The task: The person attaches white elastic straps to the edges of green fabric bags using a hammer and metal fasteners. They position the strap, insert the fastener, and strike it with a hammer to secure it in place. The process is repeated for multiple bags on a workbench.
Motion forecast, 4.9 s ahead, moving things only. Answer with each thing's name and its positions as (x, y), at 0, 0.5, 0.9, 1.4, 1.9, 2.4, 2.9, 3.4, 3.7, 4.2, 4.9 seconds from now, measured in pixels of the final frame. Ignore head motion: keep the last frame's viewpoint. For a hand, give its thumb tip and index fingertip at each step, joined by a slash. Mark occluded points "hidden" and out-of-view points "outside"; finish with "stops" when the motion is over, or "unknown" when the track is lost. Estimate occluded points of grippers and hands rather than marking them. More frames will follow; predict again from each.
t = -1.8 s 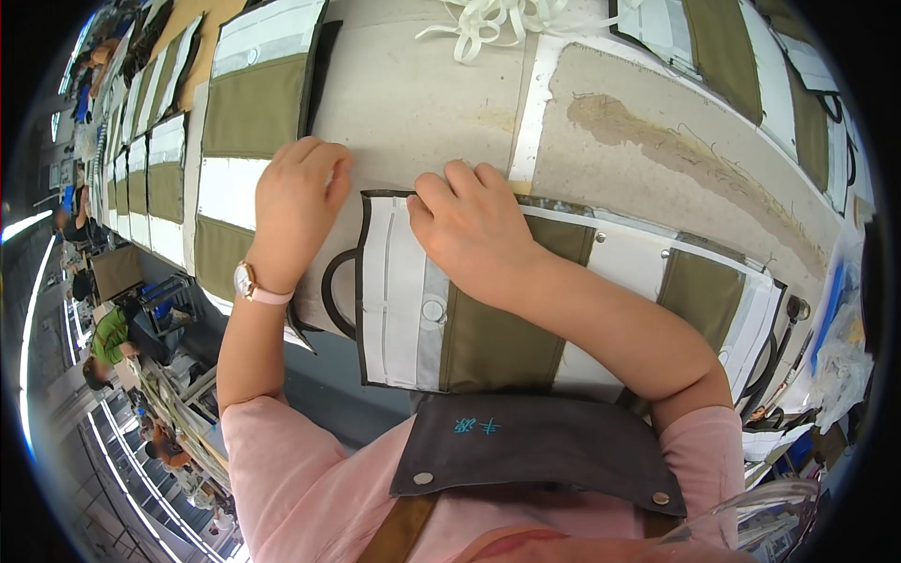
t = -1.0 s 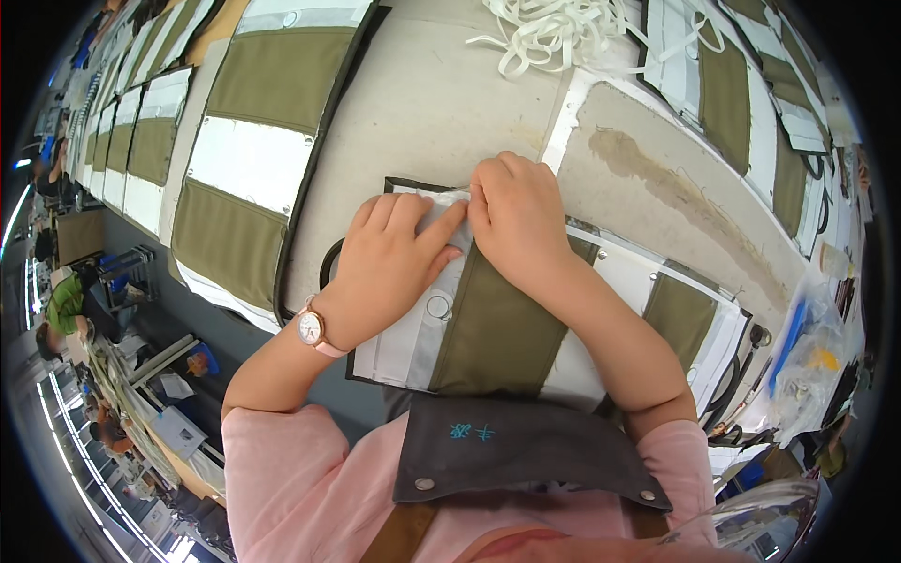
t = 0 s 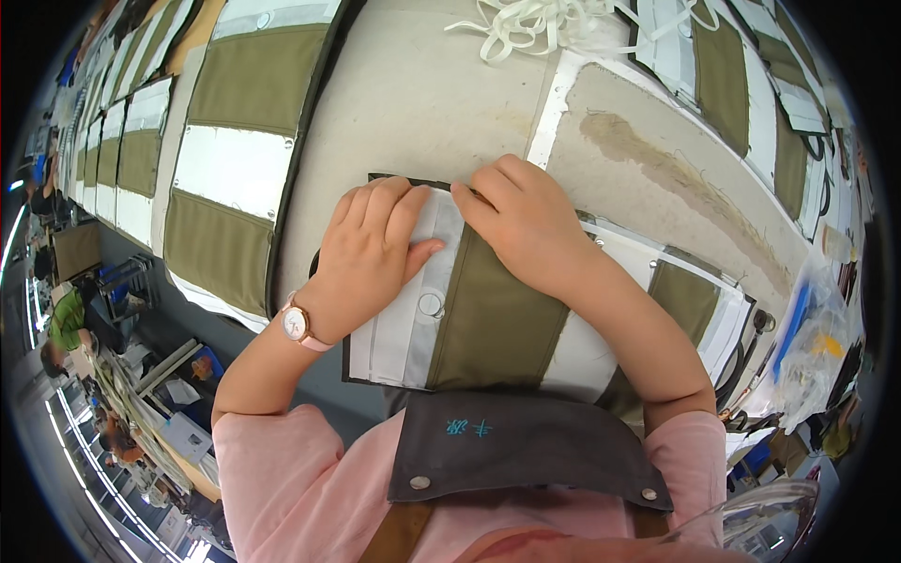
green and white striped fabric bag panel: (555, 312) (561, 313) (564, 315) (565, 315) (568, 312) (570, 311) (571, 313) (577, 316) stops
thin white strap: (610, 241) (618, 237) (621, 238) (621, 239) (629, 240) (637, 245) (637, 247) (640, 249) (648, 250) (654, 251) (658, 253)
left hand: (435, 239)/(444, 185) (427, 241)/(449, 195) (453, 242)/(474, 198) (450, 243)/(466, 189) (454, 253)/(474, 206) (465, 256)/(499, 211) (466, 254)/(484, 204) (470, 252)/(480, 195) (473, 257)/(510, 215) (504, 258)/(538, 218) (503, 262)/(524, 213)
right hand: (481, 221)/(474, 207) (494, 206)/(493, 191) (502, 205)/(497, 197) (505, 234)/(498, 219) (507, 226)/(503, 202) (543, 220)/(539, 211) (535, 242)/(532, 228) (519, 235)/(513, 216) (565, 230)/(560, 220) (559, 219)/(561, 212) (569, 253)/(563, 235)

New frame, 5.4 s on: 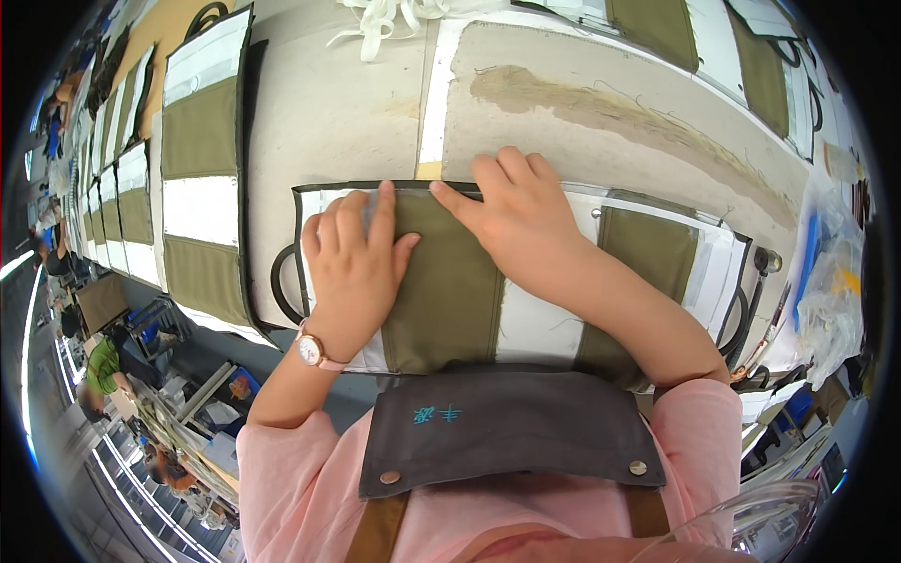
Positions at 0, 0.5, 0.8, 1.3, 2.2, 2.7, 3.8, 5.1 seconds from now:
green and white striped fabric bag panel: (535, 284) (543, 284) (544, 284) (538, 280) (498, 288) (501, 294) (507, 296) (507, 305)
thin white strap: (598, 200) (616, 202) (615, 202) (607, 202) (591, 203) (587, 210) (631, 229) (656, 235)
left hand: (405, 236)/(386, 184) (491, 254)/(489, 192) (484, 250)/(488, 191) (429, 236)/(429, 186) (248, 251)/(237, 226) (441, 223)/(450, 183) (467, 236)/(490, 199) (516, 257)/(535, 210)
right hand: (475, 214)/(448, 187) (499, 193)/(499, 185) (510, 205)/(505, 193) (515, 229)/(506, 210) (481, 194)/(470, 187) (485, 233)/(471, 214) (536, 232)/(530, 222) (571, 241)/(569, 236)

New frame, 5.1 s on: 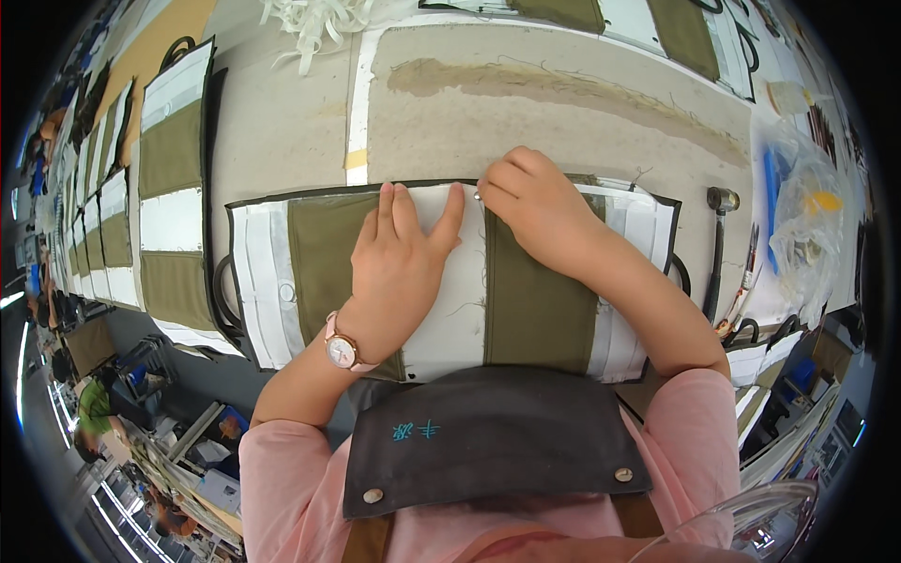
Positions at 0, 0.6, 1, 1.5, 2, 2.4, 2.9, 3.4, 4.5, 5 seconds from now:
thin white strap: (584, 189) (576, 187) (526, 183) (512, 182) (516, 180) (511, 179) (528, 181) (526, 180) (533, 184) (537, 185)
left hand: (450, 235)/(457, 184) (434, 230)/(421, 183) (472, 236)/(497, 189) (493, 257)/(515, 203) (490, 252)/(512, 200) (492, 249)/(509, 195) (483, 240)/(491, 189) (483, 239)/(502, 194) (484, 239)/(509, 194) (485, 237)/(502, 191)
right hand: (500, 212)/(496, 205) (483, 203)/(453, 184) (556, 174)/(556, 163) (546, 200)/(547, 194) (545, 187)/(545, 177) (540, 197)/(541, 188) (568, 208)/(568, 201) (565, 202)/(566, 191) (563, 215)/(556, 198) (566, 213)/(570, 201)

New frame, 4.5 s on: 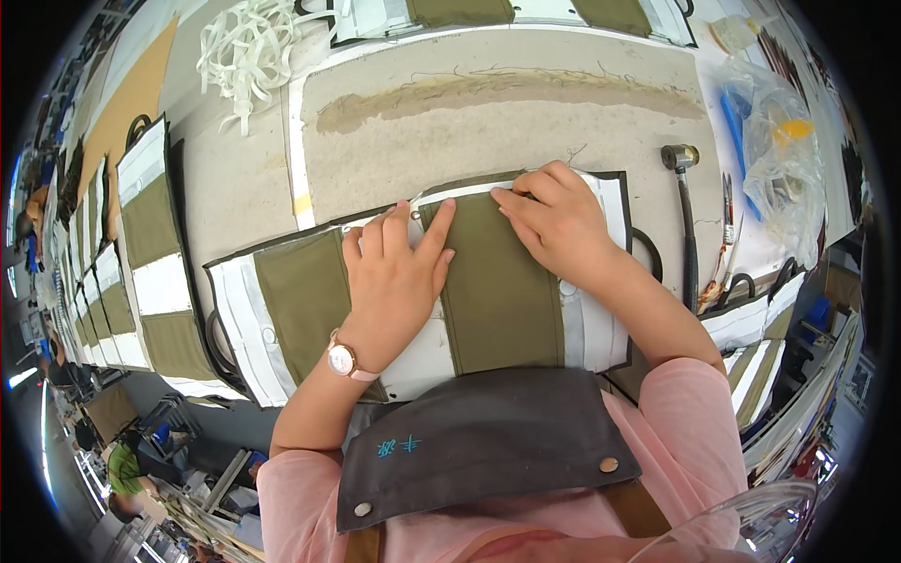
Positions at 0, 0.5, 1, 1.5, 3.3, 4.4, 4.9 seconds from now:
thin white strap: (474, 189) (479, 189) (471, 193) (450, 193) hidden hidden (499, 187)
left hand: (440, 252)/(451, 204) (440, 250)/(444, 203) (438, 250)/(448, 203) (439, 251)/(443, 205) (454, 246)/(445, 203) (459, 248)/(462, 198) (483, 245)/(493, 196)
right hand: (512, 213)/(500, 197) (513, 210)/(514, 198) (510, 206)/(501, 193) (460, 190)/(442, 183) (474, 217)/(466, 206) (511, 214)/(492, 196) (523, 188)/(523, 172)

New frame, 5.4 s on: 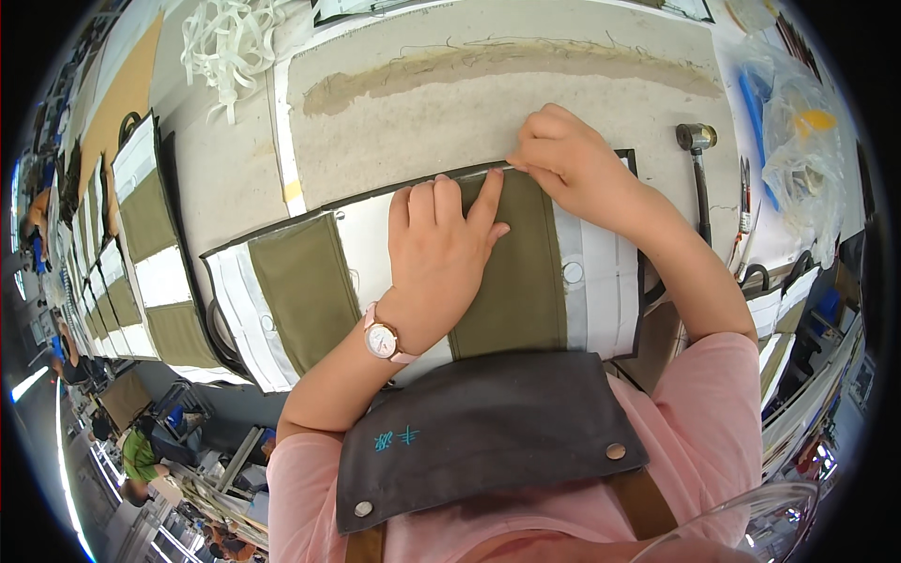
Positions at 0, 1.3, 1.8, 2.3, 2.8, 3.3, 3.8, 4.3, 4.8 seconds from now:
thin white strap: (507, 167) (545, 152) (528, 162) (535, 162) (542, 161) (549, 160) (537, 163) (568, 160) (566, 158)
left hand: (494, 229)/(501, 173) (524, 255)/(526, 184) (530, 239)/(536, 173) (504, 216)/(506, 171) (498, 218)/(506, 176) (523, 216)/(542, 170) (521, 209)/(532, 161) (524, 209)/(551, 169) (532, 207)/(545, 167)
right hand: (531, 169)/(526, 167) (553, 162)/(546, 145) (540, 162)/(543, 157) (560, 184)/(539, 167) (547, 193)/(529, 174) (553, 162)/(548, 156) (562, 175)/(547, 171) (586, 156)/(577, 150) (573, 164)/(580, 154)

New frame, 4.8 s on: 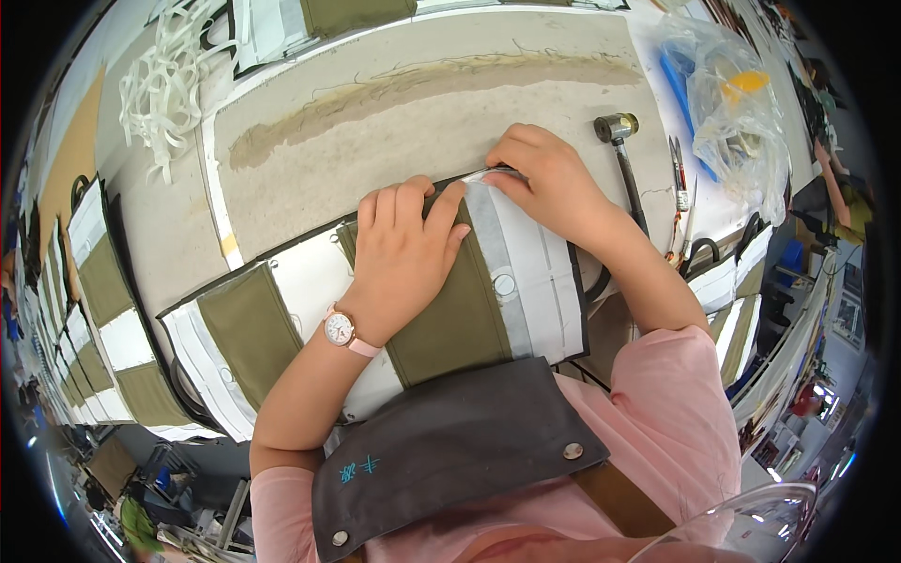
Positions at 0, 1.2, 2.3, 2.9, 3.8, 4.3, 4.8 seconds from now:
black-handled mallet: (629, 180) (629, 180) (629, 180) (629, 180) (629, 180) (629, 180) (639, 161)
left hand: (456, 228)/(463, 186) (448, 230)/(458, 186) (479, 236)/(496, 183) (483, 230)/(498, 180) (479, 230)/(487, 181) (475, 241)/(484, 185) (458, 275)/(466, 221)
right hand: (491, 178)/(496, 167) (511, 196)/(506, 191) (525, 183)/(521, 171) (533, 180)/(523, 163) (522, 203)/(503, 181) (541, 191)/(528, 163) (618, 167)/(620, 168)

